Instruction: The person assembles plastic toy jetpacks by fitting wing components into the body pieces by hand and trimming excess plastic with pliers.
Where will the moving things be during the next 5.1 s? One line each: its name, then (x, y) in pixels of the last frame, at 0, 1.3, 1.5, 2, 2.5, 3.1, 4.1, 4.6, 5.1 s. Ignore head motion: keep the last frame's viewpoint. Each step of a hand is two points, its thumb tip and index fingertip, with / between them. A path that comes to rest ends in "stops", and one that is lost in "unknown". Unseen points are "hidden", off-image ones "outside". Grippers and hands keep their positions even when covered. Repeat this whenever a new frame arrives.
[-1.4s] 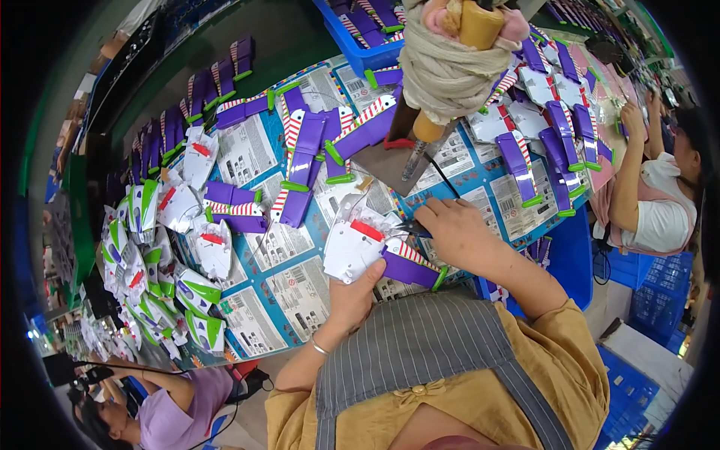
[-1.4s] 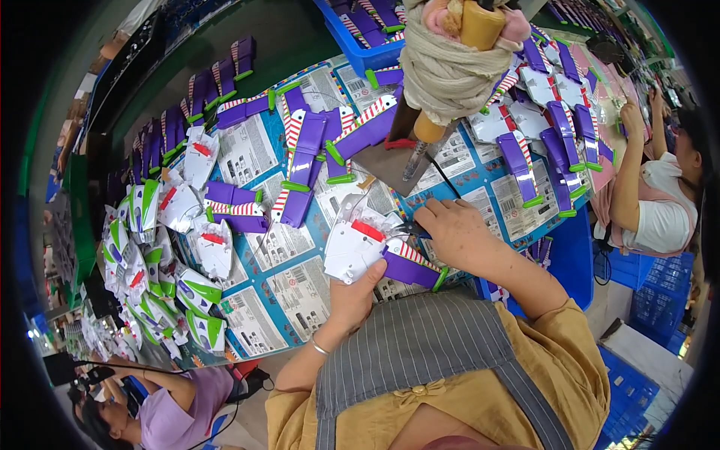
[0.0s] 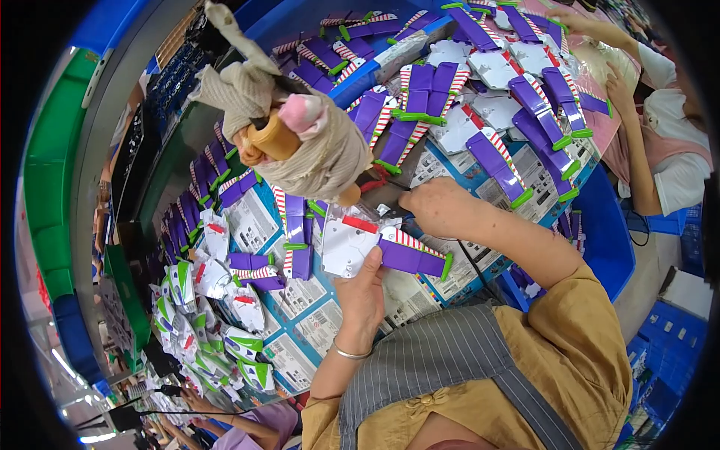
white jetpack body with purple wing: (349, 242) (401, 293) (401, 293) (401, 293) (401, 293) (402, 303) (399, 303) (410, 290) (410, 290)
blue-handled pliers: (396, 211) (428, 263) (428, 256) (461, 245) (420, 272) (418, 267) (409, 269) (425, 255) (414, 248)
purple striped wing: (295, 220) (295, 220) (297, 200) (346, 323) (362, 343) (370, 314) (361, 310) (352, 274) (351, 273)
left hand: (378, 250)/(360, 230) (337, 293)/(334, 258) (303, 201)/(275, 180) (338, 317)/(325, 295) (344, 338)/(349, 325) (369, 306)/(363, 297) (365, 295)/(354, 287) (380, 278)/(391, 263) (380, 280)/(389, 266)
right hand: (422, 213)/(414, 205) (450, 257)/(450, 252) (447, 258)/(432, 244) (458, 254)/(441, 240) (432, 281)/(413, 263) (423, 276)/(409, 264) (421, 277)/(407, 265) (449, 251)/(440, 240) (441, 239)/(428, 226)

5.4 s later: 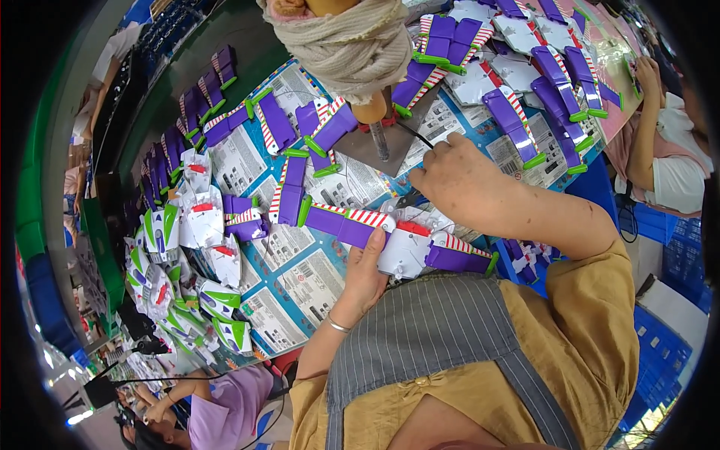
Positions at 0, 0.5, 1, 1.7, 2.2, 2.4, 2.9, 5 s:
white jetpack body with purple wing: (406, 246) (399, 240) (389, 203) (385, 204) (386, 209) (420, 243) (540, 25) (540, 25)
blue-handled pliers: (414, 198) (419, 190) (409, 161) (409, 160) (409, 162) (440, 193) (449, 202) (502, 104)
purple striped wing: (342, 223) (340, 212) (324, 170) (321, 172) (320, 176) (367, 207) outside outside
white jetpack body with red tab: (196, 171) (196, 171) (196, 171) (196, 171) (196, 171) (196, 171) (191, 168) (359, 234)
left hand: (377, 231)/(385, 217) (368, 218)/(377, 206) (342, 179)/(364, 166) (341, 179)/(364, 169) (345, 183)/(370, 173) (386, 233)/(403, 224) (230, 172)/(194, 144) (370, 260)/(378, 242)
right hand: (448, 193)/(437, 180) (442, 183)/(433, 176) (442, 174)/(420, 158) (437, 172)/(413, 156) (440, 173)/(414, 156) (459, 190)/(447, 184) (473, 205)/(467, 193) (510, 114)/(502, 86)

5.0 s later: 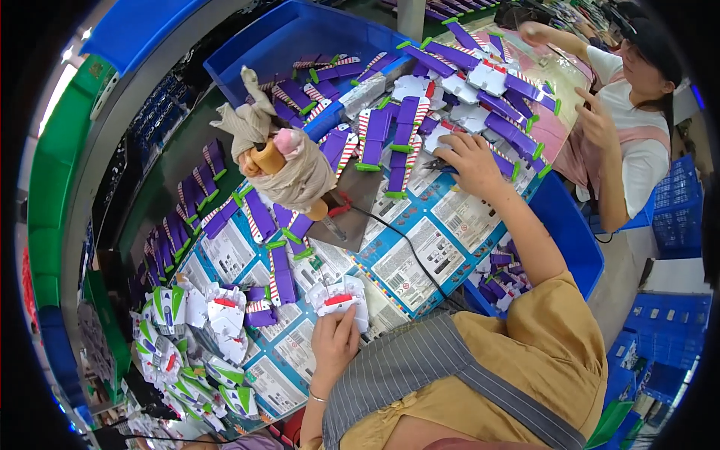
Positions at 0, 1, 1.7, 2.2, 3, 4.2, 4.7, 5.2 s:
blue-handled pliers: (443, 166) hidden (389, 297) (403, 300) (381, 309) (385, 290) (391, 287) (371, 291)
white jetpack body with red tab: (339, 303) (357, 301) (339, 302) (340, 305) (347, 320) (353, 315) (351, 311) (336, 301)
purple striped wing: (401, 171) (426, 297) (389, 327) (384, 315) (388, 318) (393, 311) (393, 306) (377, 306)
left hand: (352, 323)/(355, 307) (379, 309)/(371, 292) (350, 322)/(353, 317) (333, 320)/(321, 310) (352, 322)/(323, 292) (353, 318)/(328, 291) (349, 313)/(326, 284) (360, 314)/(348, 290)
right hand: (453, 173)/(439, 152) (459, 300)/(441, 296) (384, 317)/(373, 305) (399, 314)/(390, 301) (388, 312)/(379, 302) (382, 302)/(371, 286) (387, 298)/(367, 286) (370, 300)/(359, 281)

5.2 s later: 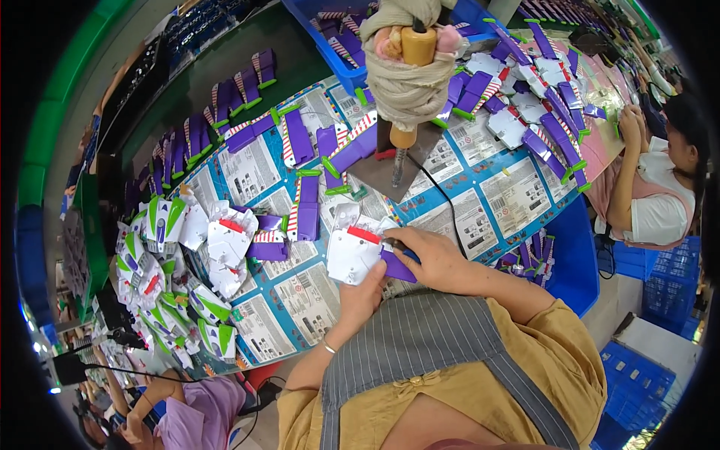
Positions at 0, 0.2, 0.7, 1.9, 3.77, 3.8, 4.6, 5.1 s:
blue-handled pliers: (402, 247) (424, 229) (412, 229) (403, 189) (446, 234) (455, 235) (446, 246) (406, 242)
white jetpack body with red tab: (356, 250) (356, 251) (359, 247) (357, 199) (388, 266) stops
purple striped wing: (399, 265) (413, 267) (412, 265) (411, 230) (437, 278) stops
purple striped wing: (305, 207) (305, 207) (305, 207) (305, 207) (306, 195) (307, 192) (312, 201) (340, 311)
left hand: (381, 270)/(372, 241) (379, 265)/(370, 243) (381, 262)/(373, 243) (377, 217)/(362, 195) (308, 240)/(317, 217) (309, 238)/(317, 217) (305, 209)/(310, 180) (328, 321)/(327, 298)
right hand: (398, 257)/(392, 234) (441, 238)/(432, 221) (433, 234)/(426, 222) (424, 195)/(418, 187) (456, 239)/(441, 223) (455, 242)/(438, 223) (451, 245)/(443, 228) (418, 247)/(403, 224)

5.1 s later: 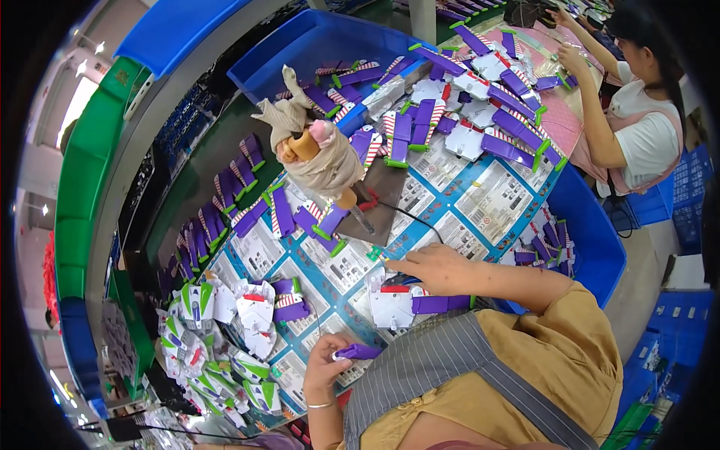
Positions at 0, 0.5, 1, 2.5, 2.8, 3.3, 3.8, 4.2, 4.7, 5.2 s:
blue-handled pliers: (403, 279) (406, 288) (411, 274) (401, 264) (402, 254) (397, 233) (394, 232) (395, 232) (429, 260) (436, 267)
white jetpack body with red tab: (393, 303) (397, 315) (397, 308) (401, 302) (393, 296) (376, 272) (374, 273) (375, 272) (424, 303) (428, 304)
purple striped wing: (441, 303) (446, 308) (448, 304) (447, 302) (447, 299) (435, 276) (433, 276) (436, 275) (472, 300) (474, 300)
purple striped wing: (357, 352) (377, 316) (367, 315) (347, 291) (344, 282) (329, 246) (326, 248) (327, 247) (373, 283) (379, 287)
left hand: (350, 363)/(346, 344) (368, 310)/(366, 303) (365, 311)/(364, 298) (373, 291)/(379, 281) (364, 279)/(373, 271) (339, 254)/(359, 244) (338, 254)/(357, 244) (340, 251)/(357, 240) (391, 302)/(407, 297) (271, 328)/(255, 295)
right hand: (416, 280)/(395, 265) (427, 288)/(386, 275) (425, 282)/(406, 271) (422, 250)/(414, 244) (420, 244)/(411, 242) (416, 239)/(404, 231) (417, 238)/(402, 229) (419, 238)/(404, 229) (446, 251)/(439, 249) (457, 264)/(455, 257)

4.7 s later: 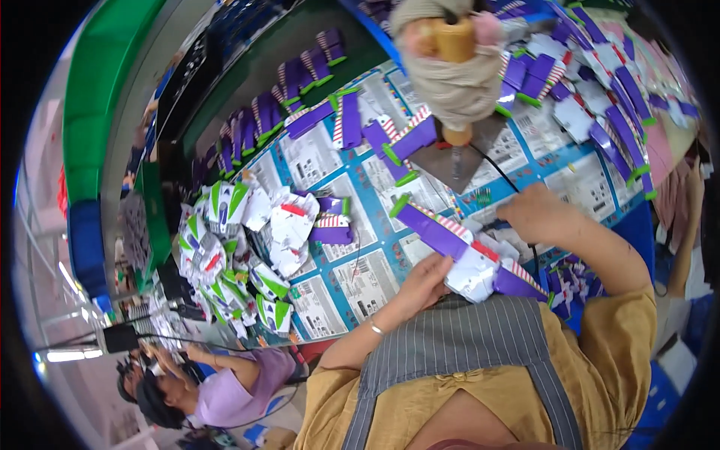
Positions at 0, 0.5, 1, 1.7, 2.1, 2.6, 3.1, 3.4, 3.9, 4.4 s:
blue-handled pliers: (497, 225) (500, 234) (572, 224) (627, 79) (491, 127) (611, 219) (442, 285) (496, 308) (472, 270) (489, 258)
white jetpack body with red tab: (476, 268) (478, 269) (525, 239) (603, 69) stops
purple striped wing: (522, 283) (523, 284) (567, 263) (630, 118) (645, 123) (645, 123) (645, 123) hidden hidden hidden
purple striped wing: (431, 227) (435, 233) (476, 210) (566, 26) (572, 26) (572, 26) (572, 26) (572, 26) hidden hidden
white jetpack body with red tab: (292, 220) (297, 211) (337, 239) (424, 242) (427, 237) (432, 242) (432, 242) (432, 242) (425, 244) (430, 255)
purple striped wing: (512, 82) (512, 82) (512, 82) (512, 82) (514, 74) (561, 224) (469, 309) (489, 341) (466, 234) (464, 260)
left hand: (446, 257)/(462, 255) (305, 245)/(297, 207) (342, 251)/(333, 245) (433, 280)/(437, 263) (437, 274)/(441, 258) (458, 279)/(450, 244) (447, 298)/(453, 276) (446, 306)/(450, 307) (426, 251)/(398, 214) (430, 260)/(416, 222)
right hand: (517, 223)/(511, 218) (523, 241)/(521, 231) (563, 223)/(555, 208) (633, 90)/(628, 70) (508, 118)/(487, 108) (574, 193)/(586, 187) (455, 292)/(457, 273) (484, 339)/(467, 326) (482, 255)/(475, 250) (489, 256)/(477, 246)

